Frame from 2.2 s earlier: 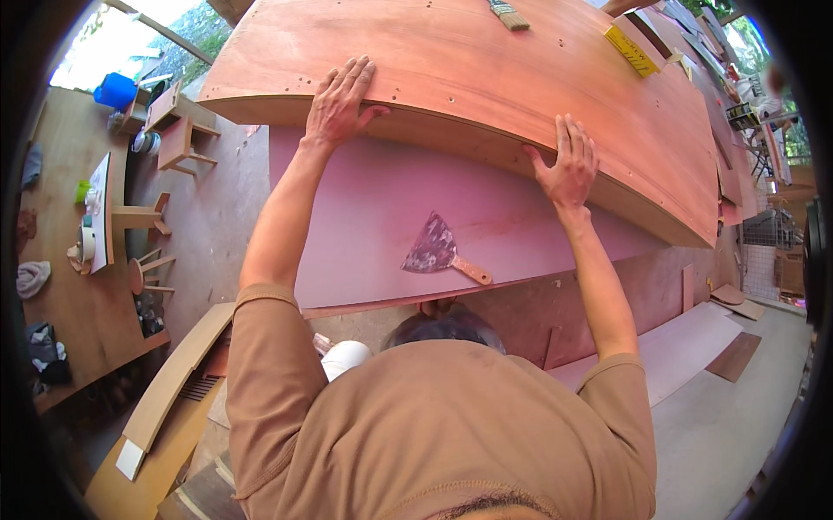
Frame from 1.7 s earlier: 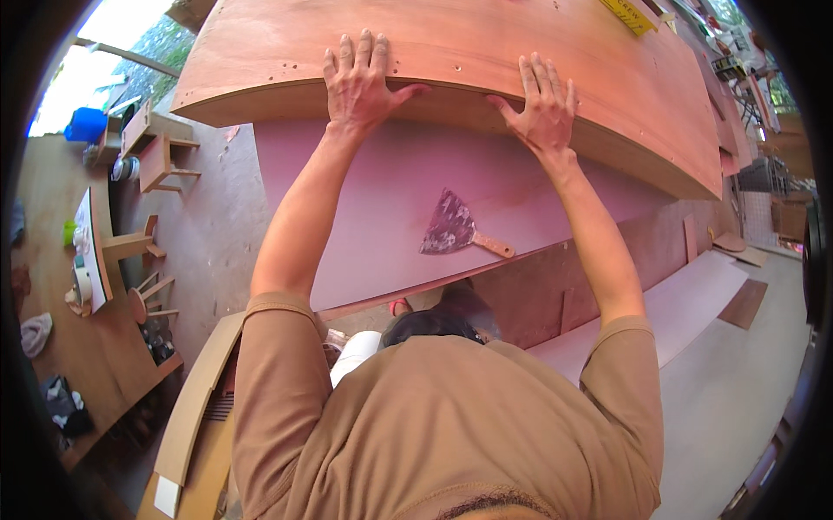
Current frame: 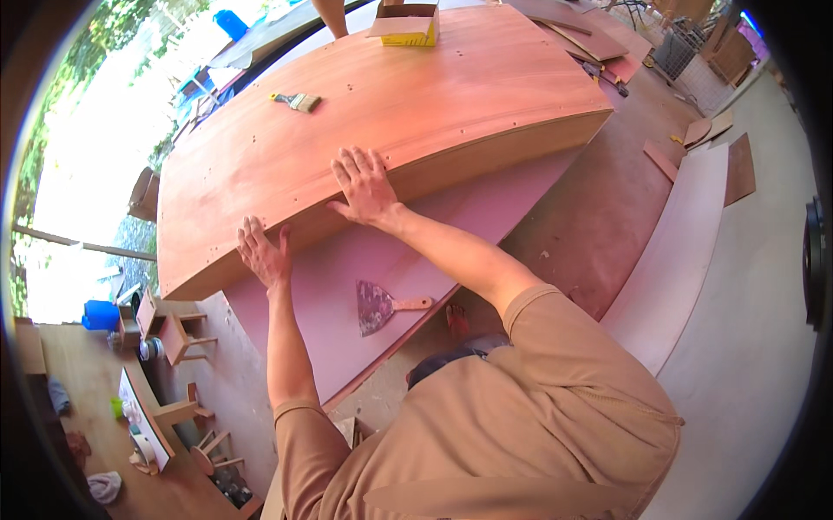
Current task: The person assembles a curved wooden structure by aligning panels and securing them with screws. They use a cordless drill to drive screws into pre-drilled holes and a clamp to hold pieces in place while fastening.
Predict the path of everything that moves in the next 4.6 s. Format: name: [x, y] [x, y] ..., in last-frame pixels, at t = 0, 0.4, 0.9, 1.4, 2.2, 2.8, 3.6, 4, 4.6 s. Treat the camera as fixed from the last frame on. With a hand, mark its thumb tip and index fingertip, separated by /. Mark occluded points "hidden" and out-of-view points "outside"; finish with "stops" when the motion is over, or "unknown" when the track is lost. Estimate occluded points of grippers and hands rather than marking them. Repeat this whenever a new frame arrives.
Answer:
putty knife with wooden handle: [384, 307] [384, 307] [384, 307] [373, 302] [340, 305] [271, 320] stops
left hand: [285, 227]/[251, 216] [288, 234]/[257, 220] [334, 334]/[328, 329] [359, 332]/[363, 329] [332, 336]/[327, 337] [302, 334]/[288, 337] [486, 364]/[483, 359] [527, 385]/[529, 381] [518, 430]/[522, 429]
right hand: [331, 206]/[337, 160] [347, 207]/[338, 160] [360, 216]/[355, 192] [386, 327]/[389, 310] [436, 389]/[438, 376] [501, 387]/[499, 380] [532, 383]/[534, 379] [543, 435]/[546, 432] [526, 451]/[529, 449]

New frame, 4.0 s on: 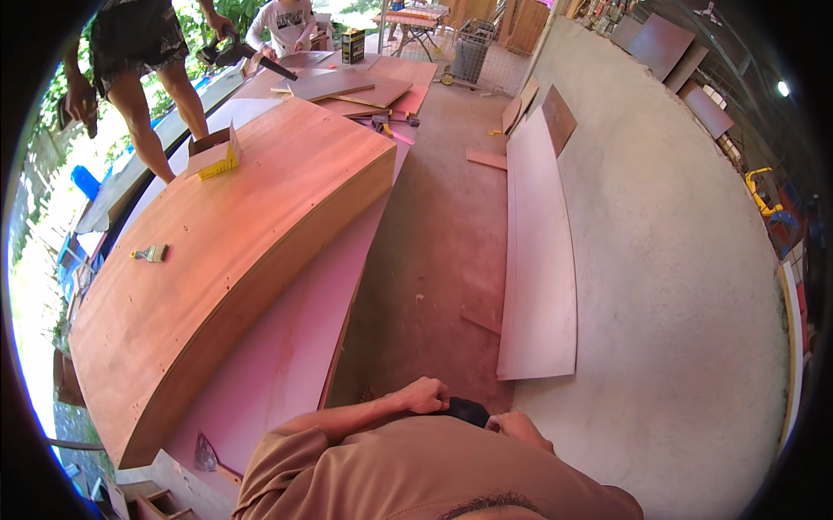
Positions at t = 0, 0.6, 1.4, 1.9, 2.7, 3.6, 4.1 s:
left hand: [444, 407]/[444, 403] [466, 445]/[471, 443] [395, 363]/[389, 359] [427, 346]/[424, 348] [443, 349]/[435, 349] [289, 362]/[288, 367] [273, 382]/[257, 391]
right hand: [487, 436]/[490, 432] [485, 457]/[489, 453] [492, 358]/[491, 358] [495, 338]/[495, 339] [475, 315]/[478, 318] [352, 323]/[355, 320] [299, 238]/[297, 238]

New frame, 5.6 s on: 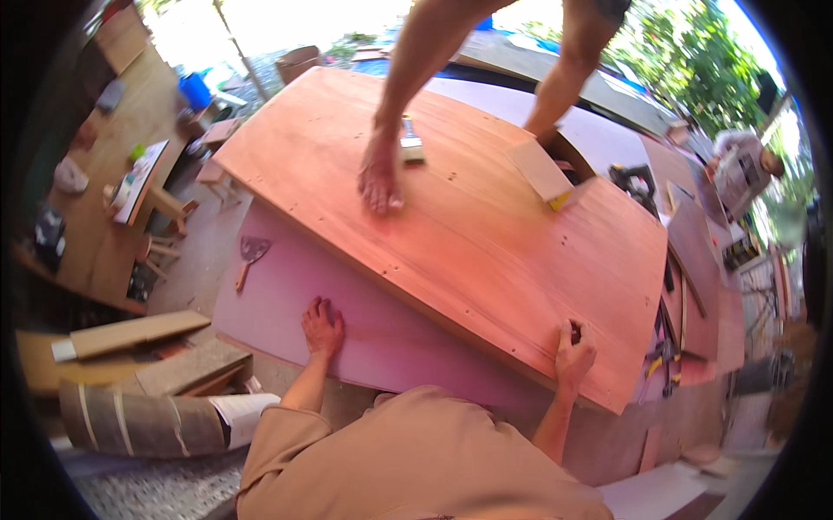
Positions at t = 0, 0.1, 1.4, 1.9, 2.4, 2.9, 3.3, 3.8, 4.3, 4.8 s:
left hand: [335, 315]/[324, 302] [335, 314]/[324, 301] [365, 290]/[356, 283] [436, 309]/[403, 274] [429, 307]/[401, 275] [431, 307]/[404, 274] [434, 308]/[406, 274] [434, 308]/[405, 274] [436, 308]/[409, 274] [427, 313]/[419, 278]
right hand: [568, 323]/[570, 324] [565, 325]/[567, 326] [577, 305]/[578, 307] [572, 270]/[576, 270] [563, 273]/[567, 274] [565, 272]/[568, 272] [566, 271]/[570, 271] [566, 271]/[569, 271] [571, 269]/[574, 270] [588, 262]/[594, 261]

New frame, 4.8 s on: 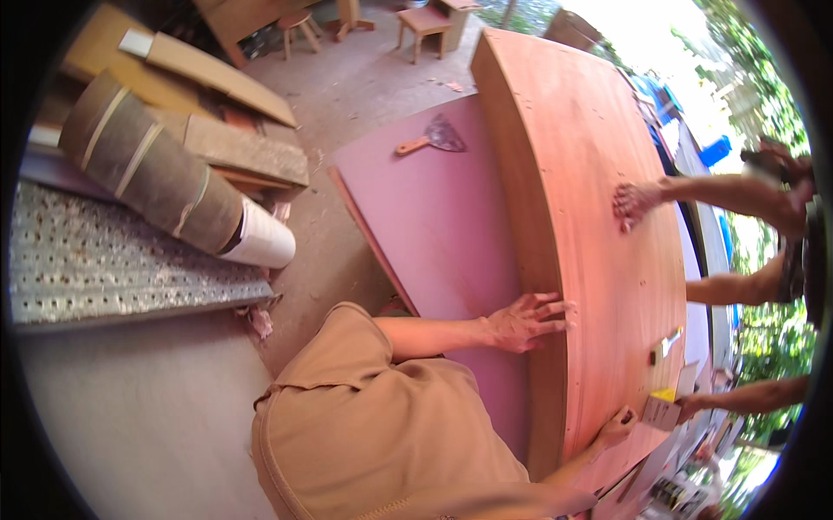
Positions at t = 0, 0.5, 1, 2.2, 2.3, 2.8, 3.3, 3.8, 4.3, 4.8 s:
left hand: [538, 345]/[569, 325] [516, 337]/[545, 305] [371, 305]/[361, 287] [343, 445]/[340, 444] [348, 445]/[343, 445] [327, 391]/[327, 394] [390, 328]/[390, 329] [500, 303]/[491, 300] [537, 264]/[542, 238] [543, 263]/[574, 236]
right hand: [627, 407]/[628, 409] [636, 404]/[637, 412] [638, 261]/[654, 259] [590, 343]/[619, 332] [586, 344]/[617, 333] [579, 348]/[593, 331] [558, 377]/[589, 369] [576, 383]/[588, 382] [588, 389]/[590, 389] [551, 359]/[593, 356]

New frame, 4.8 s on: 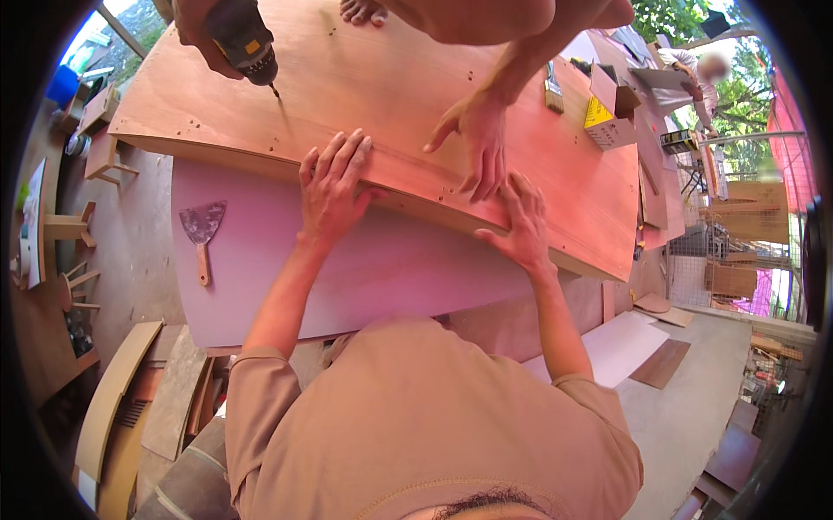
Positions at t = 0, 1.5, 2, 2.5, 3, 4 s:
left hand: [377, 188]/[365, 140] [374, 182]/[367, 137] [352, 174]/[349, 131] [379, 193]/[375, 139] [366, 180]/[361, 136] [361, 175]/[355, 135]
right hand: [483, 224]/[509, 180] [464, 219]/[493, 173] [456, 219]/[477, 172] [451, 211]/[474, 165] [450, 209]/[473, 164] [469, 218]/[491, 175]

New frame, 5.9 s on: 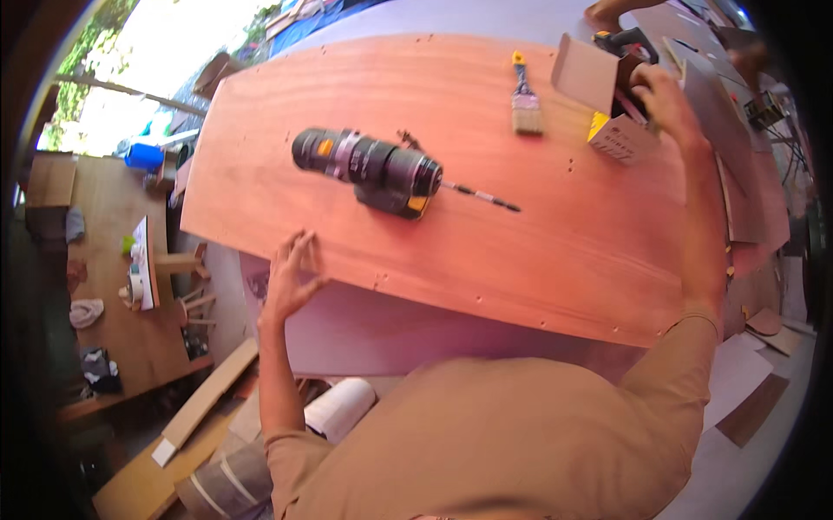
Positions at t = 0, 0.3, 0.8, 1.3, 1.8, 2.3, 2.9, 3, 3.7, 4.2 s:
black and yellow cordless drill: [375, 169] [373, 169] [337, 228] [222, 384] [221, 374] [231, 363] [250, 361] [266, 338] [294, 324] [288, 317]
small dark screw: hidden [634, 161] [520, 284] [396, 280] [390, 269] [385, 266] [385, 271] [386, 272] stops
left hand: [327, 277]/[311, 234] [370, 187]/[372, 137] [381, 212]/[381, 184] [252, 369]/[245, 330] [256, 356]/[254, 310] [266, 345]/[270, 296] [275, 346]/[299, 317] [283, 326]/[298, 297] [278, 306]/[296, 275] [268, 302]/[285, 267]
right hand: [633, 88]/[633, 79] [645, 154]/[650, 143] [515, 286]/[528, 262] [382, 292]/[380, 283] [391, 278]/[384, 269] [386, 274]/[382, 263] [385, 275]/[379, 269] [384, 276]/[379, 270] [422, 288]/[408, 262] [418, 285]/[407, 262]

